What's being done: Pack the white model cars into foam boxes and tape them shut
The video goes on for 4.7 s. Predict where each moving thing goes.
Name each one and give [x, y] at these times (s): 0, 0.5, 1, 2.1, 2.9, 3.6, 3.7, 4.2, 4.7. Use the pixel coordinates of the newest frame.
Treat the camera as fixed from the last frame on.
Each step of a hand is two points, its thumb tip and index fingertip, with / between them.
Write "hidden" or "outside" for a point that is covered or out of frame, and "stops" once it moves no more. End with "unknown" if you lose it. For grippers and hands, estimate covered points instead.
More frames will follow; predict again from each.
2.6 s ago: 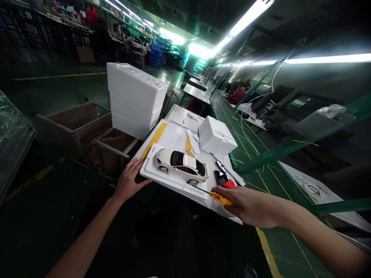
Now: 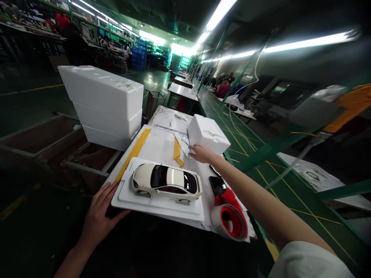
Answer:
white backing paper strip: [183, 144] [183, 144] [185, 150] [136, 231] [137, 222] [113, 221] [109, 223] [111, 228] [109, 232]
right hand: [189, 155]/[188, 150] [184, 154]/[182, 147] [185, 153]/[185, 154] outside/[149, 259] [152, 276]/[145, 277] [176, 222]/[174, 225] [178, 209]/[177, 212] [176, 201]/[175, 203] [175, 199]/[174, 203]

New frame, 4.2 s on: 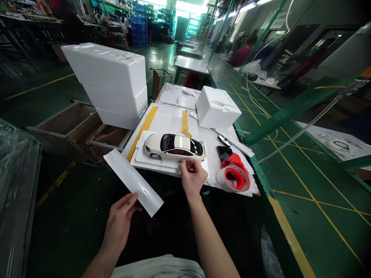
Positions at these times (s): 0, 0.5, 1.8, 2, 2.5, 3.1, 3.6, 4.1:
white model car: [176, 147] [176, 147] [168, 150] [166, 150] [163, 142] stops
white backing paper strip: [134, 182] [133, 185] [64, 176] [80, 181] [53, 183] [102, 190] [143, 238] [157, 218]
left hand: [137, 193]/[137, 195] [135, 195]/[134, 195] [83, 190]/[81, 193] [88, 193]/[85, 196] [69, 197]/[64, 201] [96, 200]/[97, 207] [142, 204]/[146, 223] [150, 200]/[149, 198]
right hand: [184, 160]/[183, 163] [183, 159]/[183, 162] [176, 210]/[176, 201] [174, 206]/[172, 208] [125, 210]/[123, 211] [133, 175]/[132, 180] [156, 226]/[147, 195] [160, 203]/[164, 185]

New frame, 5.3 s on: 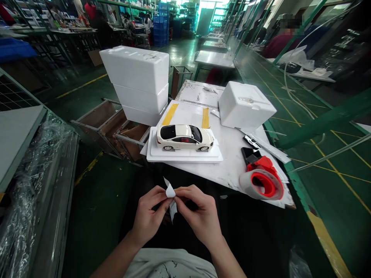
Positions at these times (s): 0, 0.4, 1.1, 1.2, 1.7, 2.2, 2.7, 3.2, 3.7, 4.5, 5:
white backing paper strip: [171, 198] [171, 194] [169, 192] [170, 193] [171, 194] [165, 197] [157, 197] [158, 199] [159, 200] [160, 204] [159, 203]
left hand: [171, 197]/[179, 196] [169, 196]/[177, 193] [168, 195]/[175, 194] [168, 196]/[176, 195] [170, 197]/[178, 196] [159, 192]/[162, 200] [152, 192]/[155, 200] [153, 193]/[157, 199] [154, 192]/[156, 200] [154, 195]/[155, 203] [151, 193]/[153, 200]
right hand: [177, 197]/[172, 197] [176, 196]/[172, 196] [174, 194]/[171, 196] [174, 194]/[172, 197] [175, 195]/[174, 200] [177, 177]/[177, 181] [180, 150]/[180, 153] [180, 148]/[180, 150] [180, 146]/[182, 150] [182, 144]/[186, 156] [173, 173]/[178, 176]

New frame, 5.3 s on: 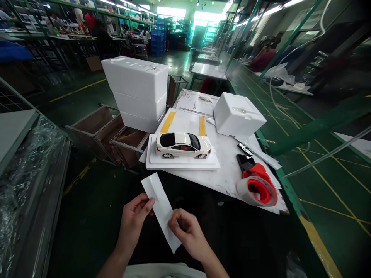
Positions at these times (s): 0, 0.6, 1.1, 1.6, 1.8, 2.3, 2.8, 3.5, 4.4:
white backing paper strip: [162, 212] [239, 132] [210, 125] [206, 119] [199, 144] [203, 197] [194, 181] [190, 179] hidden
right hand: [169, 224]/[171, 228] [252, 153]/[250, 149] [213, 134]/[216, 131] [213, 134]/[220, 132] [207, 170]/[215, 161] [208, 197]/[203, 185] [205, 201]/[194, 191] [224, 156]/[221, 158] [250, 115]/[255, 112]

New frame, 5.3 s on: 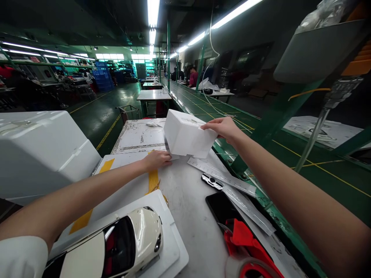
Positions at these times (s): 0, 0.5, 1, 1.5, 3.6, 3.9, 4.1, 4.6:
flat white foam base: [130, 259] [130, 259] [130, 259] [130, 259] [130, 259] [130, 259] [130, 259] [120, 271]
white backing paper strip: [221, 175] [221, 175] [221, 175] [221, 175] [215, 175] [154, 207] [154, 211] outside
white foam box lid: [190, 134] [188, 136] [188, 138] [187, 140] [181, 140] stops
right hand: [200, 127]/[204, 126] [200, 128]/[204, 127] [198, 133]/[202, 130] [194, 136]/[199, 132] [242, 166]/[235, 168] [192, 186]/[184, 179] [181, 192]/[179, 187] [163, 253]/[172, 221]

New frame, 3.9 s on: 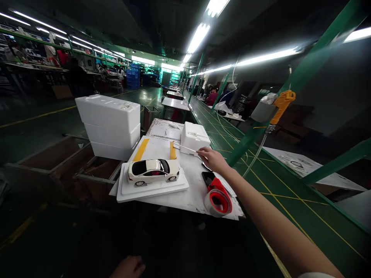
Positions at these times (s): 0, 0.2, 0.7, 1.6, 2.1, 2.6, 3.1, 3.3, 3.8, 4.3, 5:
white backing paper strip: [188, 150] [184, 156] [192, 161] stops
white foam box lid: [109, 114] [109, 114] [109, 114] [105, 115] [105, 113] [111, 114] [125, 113] [131, 113] [131, 117] [137, 123] [135, 126]
right hand: [201, 155]/[196, 154] [192, 162]/[191, 161] [183, 175]/[184, 174] [182, 201]/[189, 188] [186, 196]/[190, 186] [201, 183]/[197, 179] [203, 165]/[196, 165] [200, 171]/[200, 169] [194, 181]/[196, 174] [193, 175]/[198, 174] [192, 173]/[194, 175]

